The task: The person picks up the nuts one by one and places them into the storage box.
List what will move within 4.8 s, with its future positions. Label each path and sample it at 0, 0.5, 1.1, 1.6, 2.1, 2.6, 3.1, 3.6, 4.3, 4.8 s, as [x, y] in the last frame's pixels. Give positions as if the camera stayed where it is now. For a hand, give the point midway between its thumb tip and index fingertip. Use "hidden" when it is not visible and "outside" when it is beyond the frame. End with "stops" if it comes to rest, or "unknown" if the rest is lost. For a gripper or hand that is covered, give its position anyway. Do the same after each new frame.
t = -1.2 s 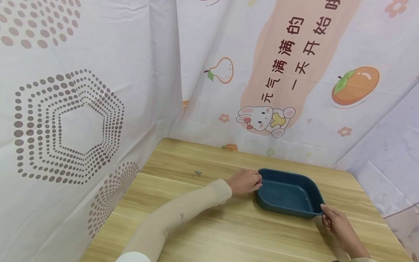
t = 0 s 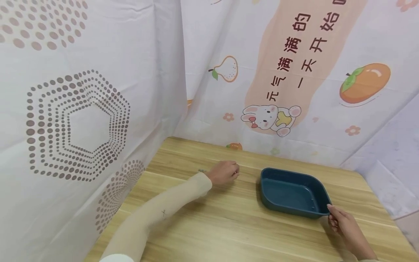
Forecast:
left hand: [238, 176] [221, 173] [203, 174] [199, 177] [198, 176] [196, 176] [193, 176] [193, 177] [194, 174] [195, 172]

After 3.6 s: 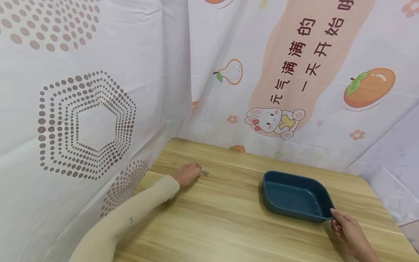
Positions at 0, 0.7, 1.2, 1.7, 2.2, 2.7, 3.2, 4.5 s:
left hand: [196, 178] [197, 176] [198, 173] [200, 172] [204, 173] [206, 172] [210, 171] [220, 170]

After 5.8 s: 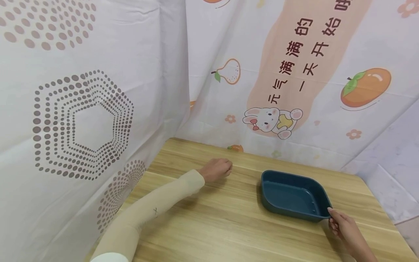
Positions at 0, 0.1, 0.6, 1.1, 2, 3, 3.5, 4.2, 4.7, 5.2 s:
small metal nut: hidden hidden hidden hidden hidden [264, 181] [283, 191] [313, 207] stops
left hand: [228, 172] [229, 172] [234, 173] [238, 175] [251, 177] [262, 184] [265, 187] [265, 187] [257, 184] [240, 179]

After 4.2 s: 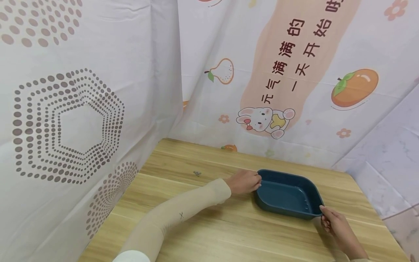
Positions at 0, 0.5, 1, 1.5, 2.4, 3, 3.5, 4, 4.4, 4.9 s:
left hand: [258, 187] [251, 184] [234, 179] [213, 175] [194, 176] [192, 177] [194, 178] stops

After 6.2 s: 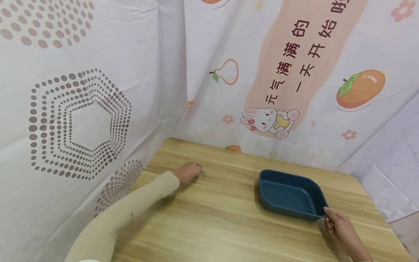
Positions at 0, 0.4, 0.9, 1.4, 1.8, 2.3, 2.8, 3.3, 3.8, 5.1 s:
left hand: [194, 177] [197, 175] [200, 173] [201, 171] [203, 170] [206, 169] [211, 169] [216, 169] [220, 169] [229, 172]

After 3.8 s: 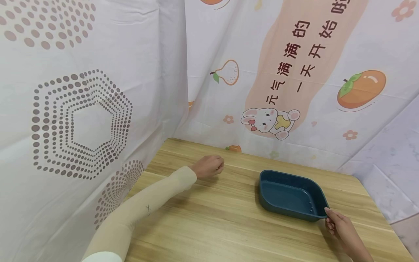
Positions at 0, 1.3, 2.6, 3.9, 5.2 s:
small metal nut: hidden hidden hidden [257, 177] [264, 183]
left hand: [220, 169] [229, 172] [240, 174] [255, 180] [263, 187]

